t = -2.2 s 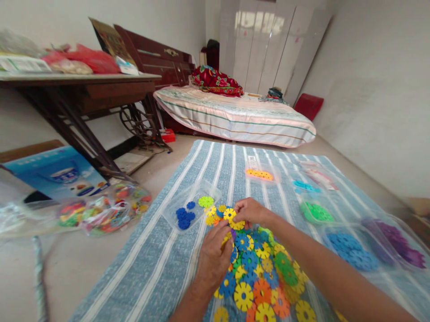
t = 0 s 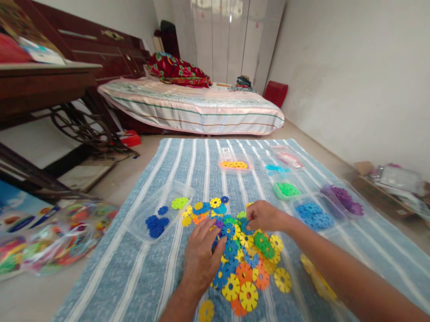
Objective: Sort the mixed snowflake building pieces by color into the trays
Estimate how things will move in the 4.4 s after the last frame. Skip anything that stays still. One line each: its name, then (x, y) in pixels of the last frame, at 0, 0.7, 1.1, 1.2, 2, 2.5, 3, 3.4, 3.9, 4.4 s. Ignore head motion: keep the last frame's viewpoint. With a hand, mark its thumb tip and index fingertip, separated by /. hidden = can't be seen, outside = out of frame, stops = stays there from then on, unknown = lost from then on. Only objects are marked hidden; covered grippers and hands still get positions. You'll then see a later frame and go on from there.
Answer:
blue snowflake piece: hidden (227, 234) (285, 213) (303, 208) hidden hidden hidden hidden hidden hidden
bunch of yellow snowflake pieces: hidden hidden (247, 237) (247, 237) (247, 237) (247, 241) (249, 234) (323, 251) hidden hidden
bunch of green snowflake pieces: hidden hidden hidden hidden hidden hidden hidden (236, 228) (236, 228) (232, 237)
left hand: (222, 238)/(222, 229) (227, 243)/(223, 233) (232, 250)/(226, 244) (232, 251)/(226, 246) (232, 234)/(230, 224) (232, 228)/(230, 231) (243, 231)/(247, 231) (234, 236)/(232, 227) (231, 238)/(227, 224) (222, 241)/(224, 236)
right hand: (250, 230)/(253, 226) (231, 236)/(228, 231) (286, 214)/(287, 213) (307, 208)/(305, 206) (260, 228)/(265, 228) (247, 242)/(248, 241) (251, 239)/(248, 236) (334, 254)/(333, 258) (255, 238)/(251, 232) (241, 235)/(236, 231)

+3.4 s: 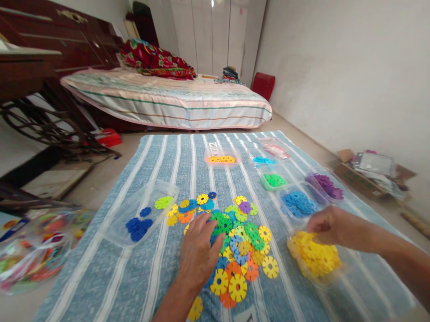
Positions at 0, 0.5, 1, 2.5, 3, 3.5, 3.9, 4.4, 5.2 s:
bunch of green snowflake pieces: (222, 224) (222, 224) (219, 234) (220, 223) (227, 222) (233, 228) (226, 232) (220, 232) (265, 185)
left hand: (221, 233)/(218, 224) (218, 235)/(214, 221) (209, 239)/(211, 234) (222, 228)/(218, 222) (229, 224)/(221, 223) (231, 234)/(225, 226) (222, 231)/(221, 224) (215, 228)/(213, 219) (225, 239)/(222, 241)
right hand: (316, 239)/(315, 243) (241, 233)/(238, 227) (228, 231)/(224, 227) (226, 228)/(220, 226) (225, 231)/(226, 231) (234, 225)/(235, 233) (232, 228)/(231, 236) (225, 231)/(228, 246) (264, 191)/(266, 198)

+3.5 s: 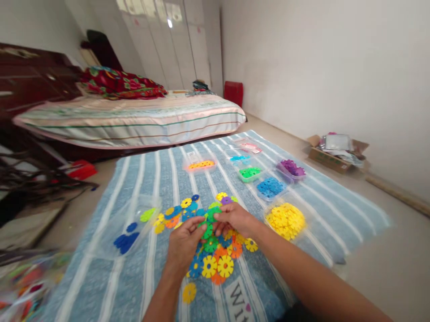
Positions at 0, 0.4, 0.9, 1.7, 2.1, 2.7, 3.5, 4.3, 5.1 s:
bunch of green snowflake pieces: (211, 220) (205, 225) (201, 227) (235, 179) hidden hidden hidden hidden hidden
green snowflake piece: hidden hidden hidden (208, 246) (208, 244) (205, 232) hidden hidden hidden
bunch of light blue snowflake pieces: hidden hidden hidden hidden hidden hidden hidden (198, 219) (190, 224)
left hand: (208, 225)/(205, 221) (201, 225)/(201, 221) (195, 224)/(194, 218) (205, 231)/(204, 234) (207, 251)/(206, 250) (207, 233)/(205, 239) (184, 226)/(187, 222) (201, 241)/(199, 227) (194, 237)/(195, 240)
right hand: (209, 217)/(214, 224) (208, 219)/(211, 227) (204, 224)/(209, 237) (234, 184)/(238, 189) (241, 218)/(234, 210) (238, 226)/(235, 225) (242, 171)/(243, 165) (218, 209)/(218, 210) (199, 224)/(198, 221)

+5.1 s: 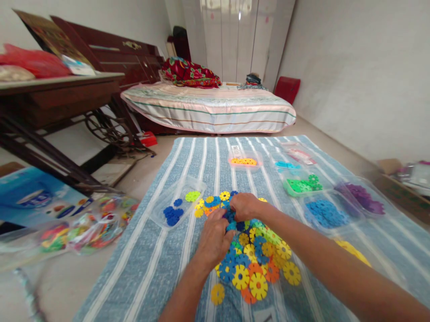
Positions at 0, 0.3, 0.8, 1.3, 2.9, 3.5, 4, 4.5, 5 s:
bunch of light blue snowflake pieces: (229, 216) (227, 210) (232, 210) (279, 157) hidden hidden hidden hidden hidden
bunch of light blue snowflake pieces: hidden hidden hidden hidden (230, 224) (231, 220) (233, 214) (231, 207) (237, 208)
left hand: (232, 231)/(232, 234) (228, 219)/(229, 223) (231, 220)/(231, 225) (228, 223)/(228, 223) (228, 232)/(224, 226) (231, 228)/(226, 221) (231, 222)/(229, 224) (231, 210)/(226, 217) (237, 218)/(233, 222)
right hand: (237, 219)/(236, 215) (237, 210)/(235, 213) (229, 214)/(227, 215) (274, 159)/(273, 159) (250, 233)/(255, 235) (246, 230)/(246, 227) (239, 214)/(245, 210) (235, 202)/(240, 204) (235, 209)/(241, 203)

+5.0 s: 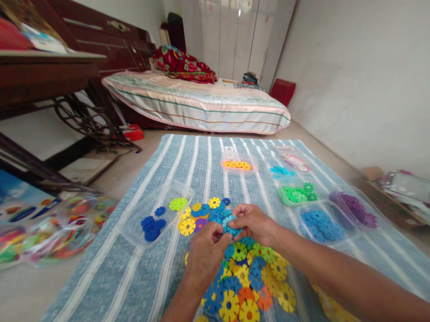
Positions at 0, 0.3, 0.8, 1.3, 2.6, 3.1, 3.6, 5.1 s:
bunch of light blue snowflake pieces: (230, 224) (265, 177) hidden hidden hidden hidden hidden hidden
bunch of light blue snowflake pieces: hidden (226, 214) (226, 214) (228, 239) (227, 233) (288, 165) hidden hidden
bunch of lime green snowflake pieces: hidden (250, 226) (250, 226) (250, 226) (250, 226) (250, 226) (247, 226) (194, 211)
left hand: (230, 235)/(225, 240) (224, 230)/(224, 233) (218, 232)/(215, 225) (226, 240)/(226, 244) (233, 240)/(228, 238) (246, 253)/(246, 245) (228, 232)/(228, 240) (194, 211)/(193, 215)
right hand: (228, 226)/(235, 217) (264, 174)/(272, 169) (250, 185)/(248, 188) (235, 219)/(235, 217) (226, 235)/(232, 228) (285, 163)/(288, 161) (250, 231)/(249, 223) (259, 227)/(254, 217)

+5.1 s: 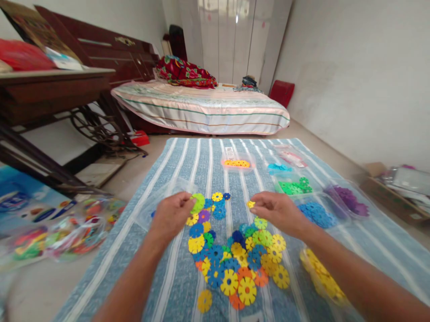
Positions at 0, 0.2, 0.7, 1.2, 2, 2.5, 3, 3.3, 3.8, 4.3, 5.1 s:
bunch of lime green snowflake pieces: (197, 202) (182, 194) (183, 195) (183, 195) (183, 195) (183, 195) (183, 195) (183, 195) (183, 195) hidden hidden
purple snowflake piece: (264, 212) (264, 212) (264, 212) (265, 210) (302, 191) hidden hidden hidden hidden hidden hidden
bunch of lime green snowflake pieces: hidden hidden hidden hidden (263, 213) (264, 212) (267, 212) (267, 216) (257, 216) (216, 201) (178, 196)
lime green snowflake piece: hidden hidden hidden hidden (277, 220) (277, 220) (275, 219) (276, 221) (265, 217) (220, 200) hidden
left hand: (196, 201)/(196, 206) (178, 191)/(178, 197) (206, 199)/(204, 202) (260, 218)/(257, 215) (251, 215)/(253, 215) (259, 212)/(263, 213) (263, 210)/(265, 211) (264, 216)/(266, 214) (259, 216)/(252, 215) (217, 200)/(212, 196) (226, 221)/(225, 223)
right hand: (252, 213)/(249, 206) (270, 218)/(266, 219) (274, 234)/(274, 235) (270, 218)/(271, 216) (303, 189)/(309, 193) unknown

